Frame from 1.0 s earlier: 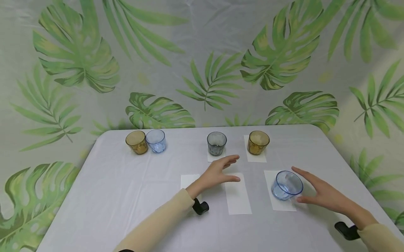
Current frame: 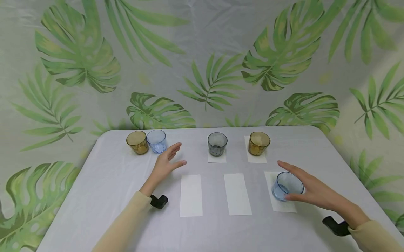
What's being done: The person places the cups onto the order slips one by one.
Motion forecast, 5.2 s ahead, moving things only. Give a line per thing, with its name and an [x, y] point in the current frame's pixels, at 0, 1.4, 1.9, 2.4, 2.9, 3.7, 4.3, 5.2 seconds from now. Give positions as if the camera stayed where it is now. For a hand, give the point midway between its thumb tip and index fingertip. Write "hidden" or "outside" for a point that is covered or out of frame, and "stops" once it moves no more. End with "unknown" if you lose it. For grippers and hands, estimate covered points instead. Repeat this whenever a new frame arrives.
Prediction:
blue translucent cup: [157, 141] [157, 141] [159, 141] [160, 141] [160, 141] [162, 141] [164, 142] [171, 146]
left hand: [187, 152] [157, 148] [157, 147] [158, 147] [159, 140] [164, 136] [166, 138] [174, 142]
right hand: [282, 178] [251, 183] [248, 185] [246, 190] unknown

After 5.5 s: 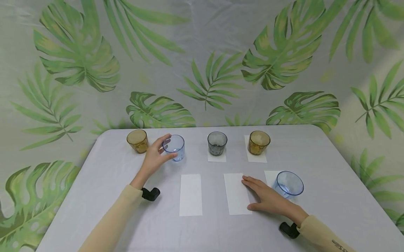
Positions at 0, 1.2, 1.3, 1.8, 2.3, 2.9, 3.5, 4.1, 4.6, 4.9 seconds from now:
blue translucent cup: [174, 148] [193, 159] [194, 160] [204, 165] [217, 172] [232, 179] [239, 185] stops
left hand: [177, 144] [196, 155] [198, 156] [207, 162] [219, 168] [234, 177] [241, 182] [242, 183] [241, 182] [234, 178]

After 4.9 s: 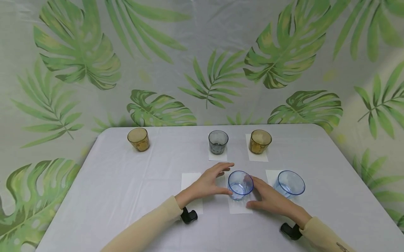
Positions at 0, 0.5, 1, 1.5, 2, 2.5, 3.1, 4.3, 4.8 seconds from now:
left hand: [235, 177] [210, 165] [185, 159] [166, 153] [147, 147] [136, 143] [136, 140] [140, 135] [140, 135]
right hand: [249, 188] [247, 182] [241, 180] [233, 179] [221, 182] [204, 188] [200, 190] [202, 194] [202, 194]

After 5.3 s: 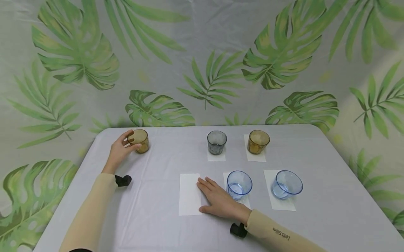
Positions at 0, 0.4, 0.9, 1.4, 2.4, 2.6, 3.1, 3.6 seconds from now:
amber translucent cup: [139, 141] [144, 142] [152, 147] [158, 152] [175, 167] [179, 171] [186, 181] [189, 185]
left hand: [140, 136] [146, 137] [153, 142] [160, 148] [177, 163] [181, 167] [188, 177] [191, 181]

